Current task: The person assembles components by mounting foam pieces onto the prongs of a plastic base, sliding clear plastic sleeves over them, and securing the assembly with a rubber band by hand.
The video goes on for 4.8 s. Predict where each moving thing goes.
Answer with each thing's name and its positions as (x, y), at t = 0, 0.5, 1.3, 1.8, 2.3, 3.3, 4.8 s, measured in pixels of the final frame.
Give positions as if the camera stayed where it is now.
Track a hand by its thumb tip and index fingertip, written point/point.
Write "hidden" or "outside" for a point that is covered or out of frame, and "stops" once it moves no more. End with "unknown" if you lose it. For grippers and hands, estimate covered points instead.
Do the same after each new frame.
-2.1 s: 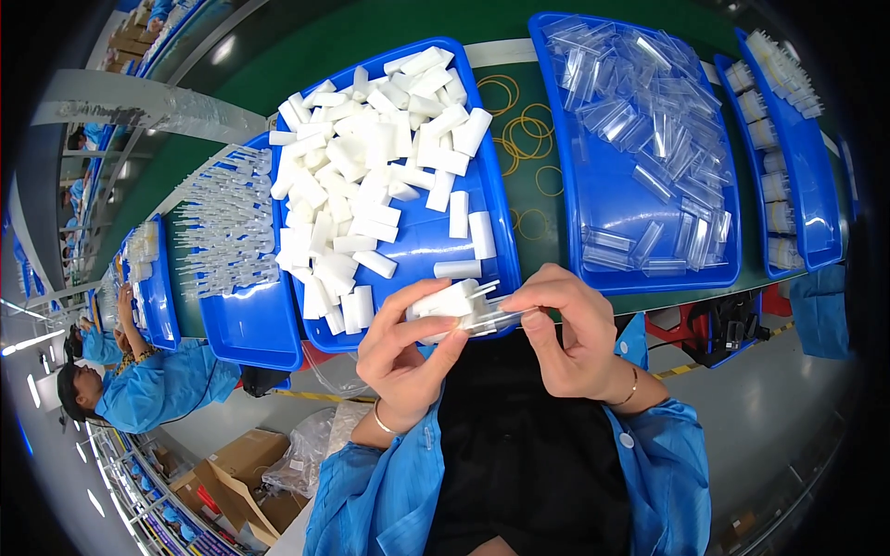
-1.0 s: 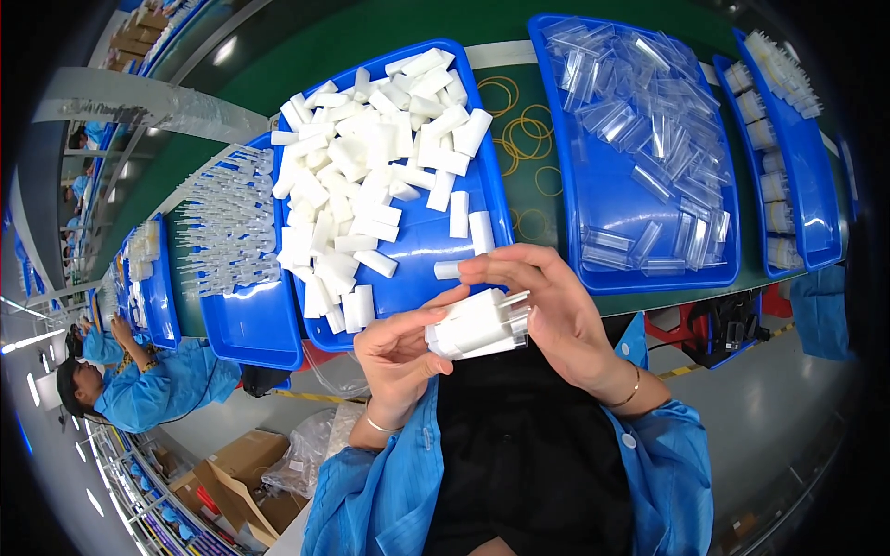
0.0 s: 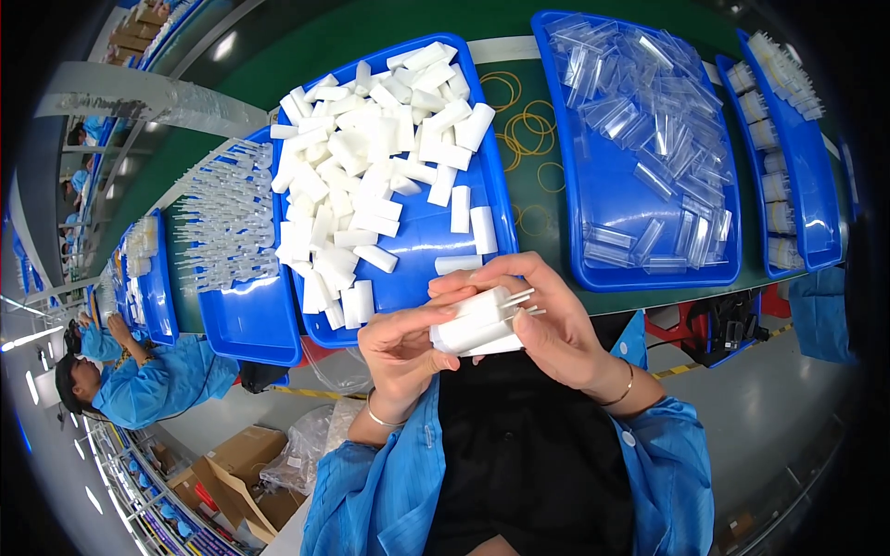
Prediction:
bundle of white foam pieces on prongs: (477, 322) (481, 300) (490, 310) (478, 294) (408, 291) (464, 287) (473, 295)
clear plastic sleeve: hidden hidden hidden hidden hidden (573, 246) (549, 292)
left hand: (459, 370)/(449, 306) (461, 343)/(446, 267) (482, 365)/(452, 287) (454, 341)/(428, 263) (355, 313)/(394, 256) (429, 313)/(431, 272) (430, 325)/(438, 283)
right hand: (519, 316)/(480, 273) (514, 290)/(484, 236) (534, 287)/(469, 267) (534, 293)/(493, 240) (637, 177)/(646, 143) (595, 247)/(596, 232) (588, 292)/(587, 272)

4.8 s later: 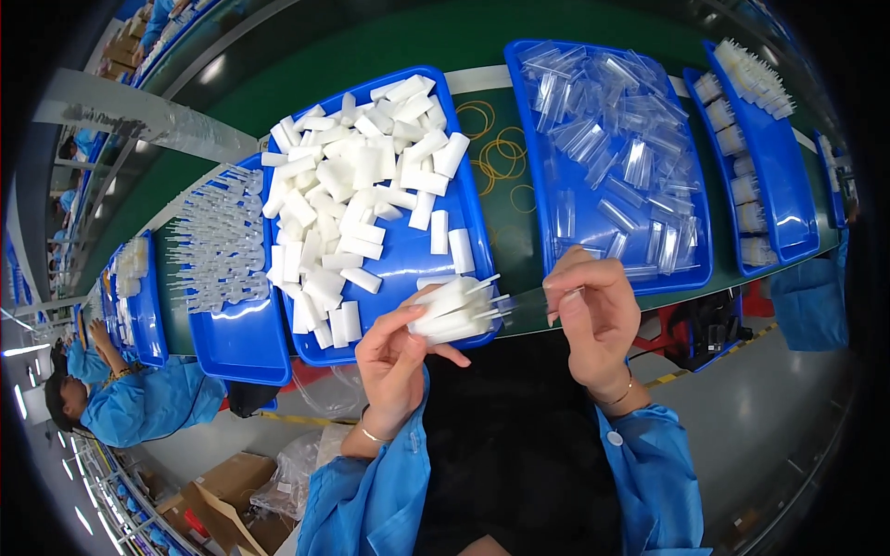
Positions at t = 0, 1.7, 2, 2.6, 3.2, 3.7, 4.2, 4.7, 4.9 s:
bundle of white foam pieces on prongs: (453, 310) (444, 310) (449, 315) (431, 316) (459, 305) (454, 304) (459, 322) (460, 311) (462, 308)
clear plastic sleeve: (523, 302) (492, 325) (493, 323) (473, 330) (496, 299) (485, 302) (494, 316) (511, 302) (513, 292)
left hand: (415, 339)/(421, 299) (403, 340)/(412, 308) (444, 352)/(449, 327) (454, 347)/(435, 333) (451, 343)/(451, 316) (437, 332)/(439, 311) (440, 344)/(443, 325) (431, 339)/(437, 310) (441, 343)/(441, 310)
right hand: (559, 300)/(556, 281) (515, 325)/(517, 308) (523, 318)/(526, 305) (498, 333)/(494, 320) (519, 294)/(514, 285) (514, 299)/(506, 293) (505, 306)/(500, 297) (535, 282)/(506, 270) (531, 287)/(503, 270)

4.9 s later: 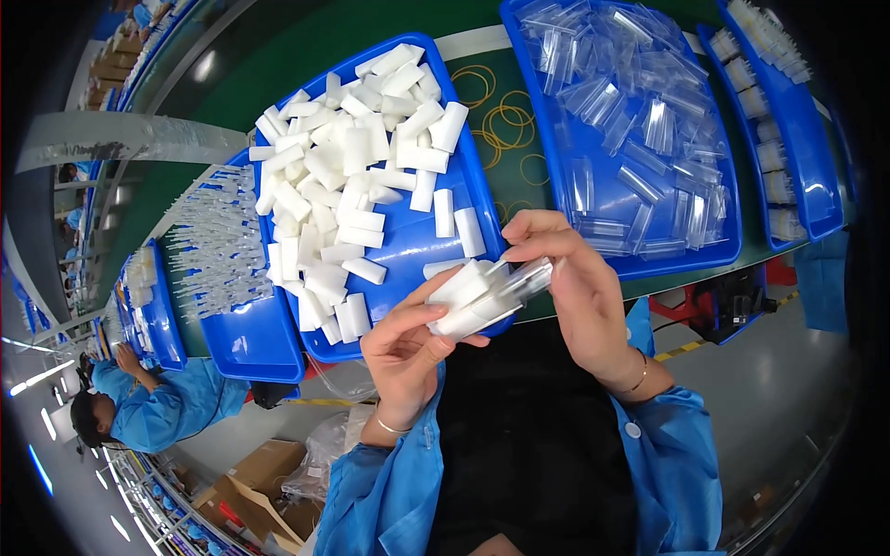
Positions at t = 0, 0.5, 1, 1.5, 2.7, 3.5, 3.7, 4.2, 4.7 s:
bundle of white foam pieces on prongs: (470, 299) (482, 308) (479, 317) (482, 329) (542, 389) (500, 348) (493, 329) (489, 333) (491, 311)
clear plastic sleeve: hidden hidden hidden hidden (593, 234) (593, 234) (593, 234) (590, 229) (584, 275)
left hand: (448, 338)/(446, 303) (469, 354)/(442, 274) (460, 370)/(441, 288) (429, 347)/(461, 284) (492, 366)/(545, 340) (459, 370)/(477, 295) (459, 365)/(463, 287) (434, 340)/(464, 308) (473, 352)/(463, 298)
right hand: (546, 274)/(512, 256) (523, 279)/(495, 215) (518, 314)/(472, 233) (560, 311)/(538, 241) (604, 503)/(625, 505) (618, 215)/(645, 201) (597, 237)/(625, 216) (603, 247)/(607, 227) (596, 277)/(591, 252)

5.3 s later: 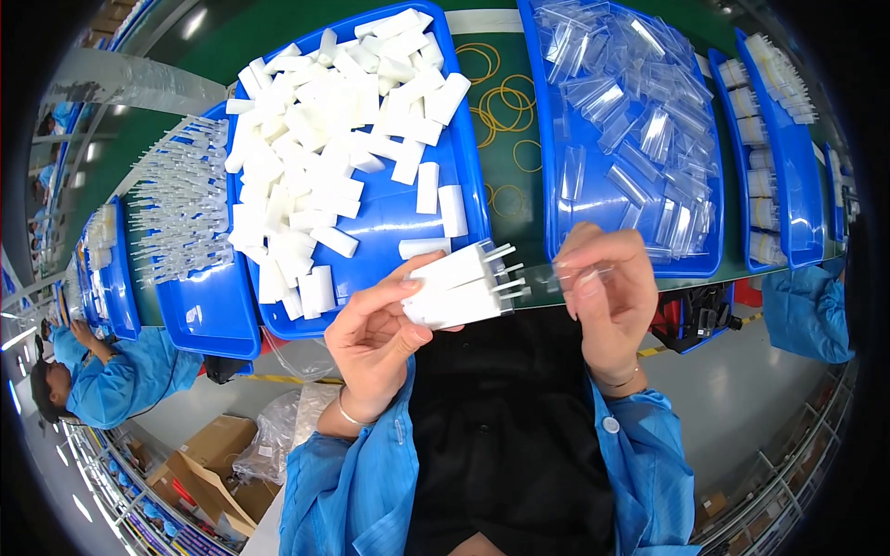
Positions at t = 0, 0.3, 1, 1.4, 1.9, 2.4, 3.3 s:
bundle of white foam pieces on prongs: (453, 288) (445, 282) (448, 286) (441, 291) (433, 282) (463, 294) (458, 304)
clear plastic sleeve: (559, 277) (518, 291) (524, 289) (501, 306) (490, 305) (508, 302) hidden
left hand: (429, 332)/(414, 277) (419, 329)/(402, 276) (435, 321)/(441, 301) (458, 330)/(452, 304) (458, 317)/(448, 297) (443, 336)/(447, 306) (433, 347)/(397, 281)
right hand: (580, 280)/(577, 257) (531, 301)/(539, 276) (534, 295)/(535, 269) (515, 308)/(520, 289) (509, 312)/(517, 294) (517, 304)/(512, 281) (525, 290)/(447, 219)

